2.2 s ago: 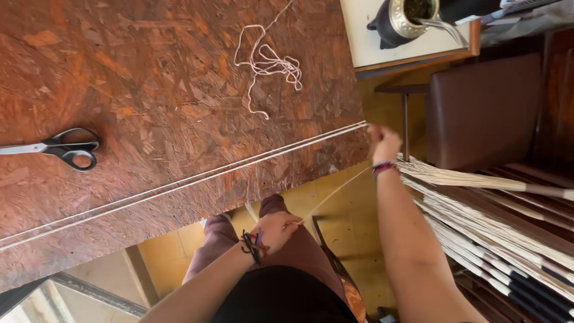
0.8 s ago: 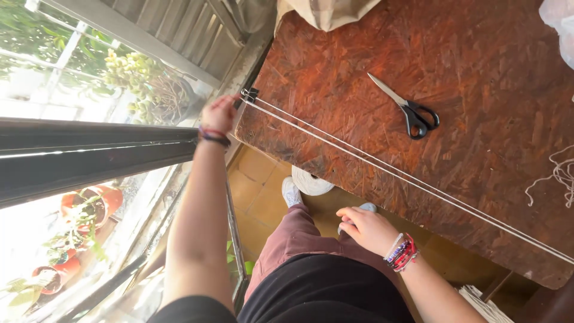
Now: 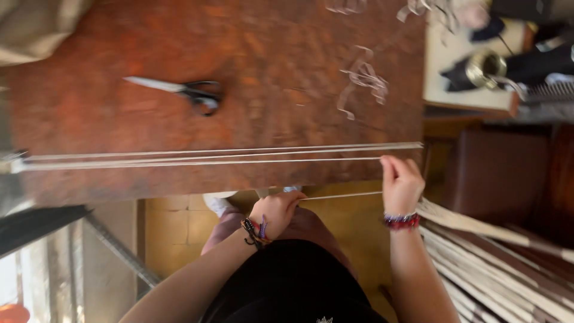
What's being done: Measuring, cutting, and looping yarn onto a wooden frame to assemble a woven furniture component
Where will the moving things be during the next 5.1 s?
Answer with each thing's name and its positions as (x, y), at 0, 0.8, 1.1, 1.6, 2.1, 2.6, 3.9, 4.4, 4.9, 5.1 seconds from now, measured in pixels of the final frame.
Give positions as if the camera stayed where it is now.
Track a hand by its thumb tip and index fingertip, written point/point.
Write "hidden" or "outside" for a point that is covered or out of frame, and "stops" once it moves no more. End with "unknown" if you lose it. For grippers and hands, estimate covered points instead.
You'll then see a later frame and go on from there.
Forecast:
white yarn strand: (345, 195) (312, 193) (263, 202) (89, 221) (88, 182) (316, 196) (230, 203) (75, 216) (118, 192) (244, 193)
left hand: (297, 202)/(303, 198) (322, 195)/(310, 198) (263, 191)/(266, 195) (49, 196)/(56, 197) (127, 206)/(129, 193) (304, 192)/(294, 208) (222, 196)/(228, 198) (18, 176)/(30, 171) (180, 200)/(181, 207) (249, 200)/(250, 199)
right hand: (382, 158)/(384, 157) (313, 187)/(312, 186) (260, 224)/(258, 222) (209, 220)/(206, 214) (153, 184)/(149, 185) (321, 164)/(320, 157) (244, 224)/(238, 213) (176, 235)/(177, 229) (125, 191)/(128, 184) (214, 162)/(212, 159)

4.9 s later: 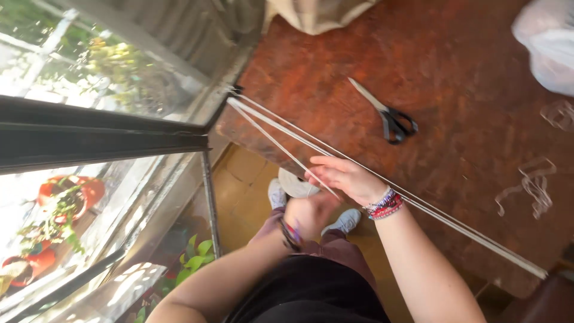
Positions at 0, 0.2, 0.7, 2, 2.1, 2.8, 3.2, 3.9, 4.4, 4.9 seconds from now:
white yarn strand: (300, 163) (407, 229) (486, 296) (223, 147) (221, 143) (396, 218) (478, 280) (403, 243) (318, 201) (230, 145)
left hand: (342, 199)/(334, 203) (400, 235)/(398, 234) (454, 284)/(446, 282) (212, 115)/(217, 113) (208, 104)/(214, 103) (388, 227)/(387, 226) (439, 269)/(438, 263) (404, 252)/(393, 245) (314, 189)/(316, 192) (219, 94)/(223, 94)
right hand: (321, 170)/(311, 162) (406, 192)/(405, 187) (549, 282)/(550, 286) (300, 212)/(297, 203) (293, 208)/(289, 200) (388, 177)/(386, 175) (527, 266)/(528, 269) (448, 246)/(440, 245) (321, 234)/(319, 221) (293, 217)/(288, 215)

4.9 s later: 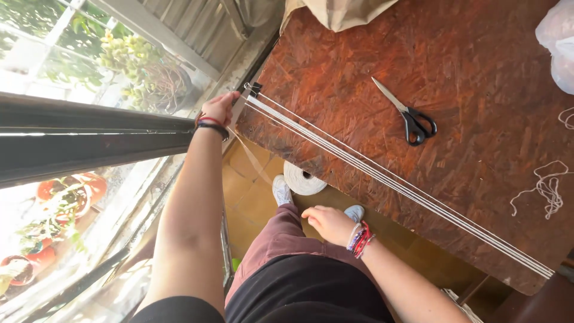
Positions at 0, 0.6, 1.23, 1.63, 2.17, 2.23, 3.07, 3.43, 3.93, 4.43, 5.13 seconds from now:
white yarn strand: (242, 145) (417, 239) (481, 286) (402, 239) (299, 174) (273, 156) (335, 185) (473, 269) (472, 281) (380, 236) (236, 151)
left hand: (232, 93)/(235, 93) (416, 245)/(413, 243) (456, 281)/(450, 276) (423, 252)/(410, 244) (297, 170)/(299, 176) (274, 155)/(274, 163) (364, 235)/(371, 227) (436, 257)/(438, 257) (428, 275)/(430, 270) (402, 235)/(386, 231) (228, 99)/(233, 97)
right hand: (310, 219)/(304, 217) (407, 198)/(403, 195) (530, 269)/(531, 271) (397, 247)/(393, 248) (338, 234)/(336, 224) (334, 230)/(331, 221) (357, 194)/(342, 187) (506, 247)/(508, 249) (523, 264)/(520, 266) (363, 248)/(362, 250) (318, 208)/(312, 197)

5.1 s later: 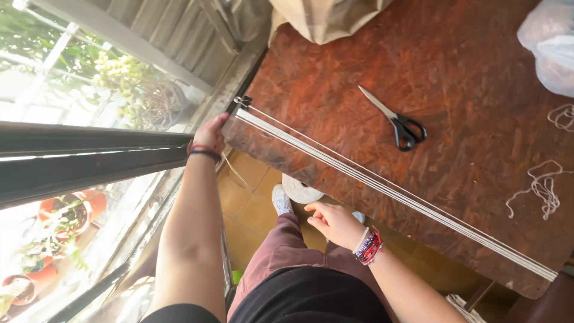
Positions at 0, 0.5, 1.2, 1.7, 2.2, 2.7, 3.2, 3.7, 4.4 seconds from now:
white yarn strand: (231, 166) (308, 183) (493, 291) (415, 257) (340, 222) (228, 120) (308, 180) (480, 282) (397, 250)
left hand: (222, 117)/(227, 115) (344, 228)/(342, 228) (461, 278)/(456, 275) (424, 263)/(410, 259) (348, 217)/(351, 218) (218, 112)/(222, 113) (350, 221)/(337, 227) (439, 263)/(432, 260) (413, 258)/(397, 251)
right hand: (311, 219)/(306, 209) (330, 198)/(320, 186) (547, 279)/(546, 281) (429, 262)/(427, 266) (334, 240)/(328, 232) (318, 216)/(312, 207) (334, 195)/(323, 185) (531, 271)/(532, 272) (392, 250)/(388, 253)

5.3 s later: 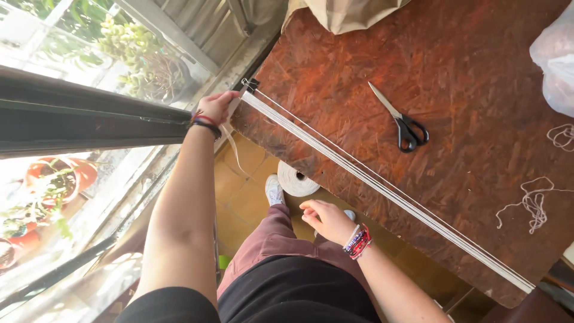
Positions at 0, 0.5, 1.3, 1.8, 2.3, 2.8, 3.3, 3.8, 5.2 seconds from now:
white yarn strand: (231, 144) (340, 184) (449, 285) (365, 234) (234, 138) (286, 151) (445, 267) (451, 290) (260, 130)
left hand: (234, 94)/(236, 94) (369, 232)/(369, 231) (414, 280)/(414, 268) (379, 237)/(372, 229) (238, 129)/(240, 129) (306, 176)/(302, 176) (419, 256)/(417, 254) (424, 289)/(421, 277) (267, 143)/(269, 141)
right hand: (305, 216)/(301, 207) (358, 193)/(347, 183) (493, 286)/(490, 286) (348, 243)/(347, 244) (322, 222)/(319, 214) (328, 175)/(319, 167) (475, 260)/(476, 256) (498, 290)/(495, 292) (321, 188)/(311, 184)

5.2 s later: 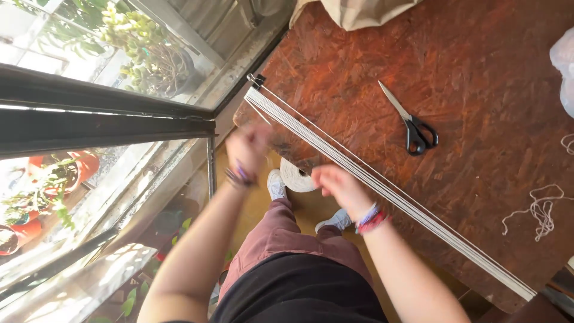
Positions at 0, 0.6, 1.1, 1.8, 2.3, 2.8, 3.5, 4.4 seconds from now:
white yarn strand: (262, 118) (435, 267) (454, 294) (347, 224) (235, 103) (316, 175) (473, 310) (318, 198)
left hand: (269, 131)/(271, 130) (419, 256)/(419, 254) (434, 288)/(430, 283) (362, 202)/(358, 204) (223, 101)/(231, 101) (348, 226)/(345, 226) (441, 294)/(439, 290) (312, 194)/(310, 197)
right hand: (322, 179)/(312, 175) (454, 256)/(455, 252) (487, 291)/(489, 295) (330, 233)/(330, 231) (297, 209)/(288, 204) (338, 187)/(326, 178) (531, 302)/(530, 304) (343, 247)/(344, 234)

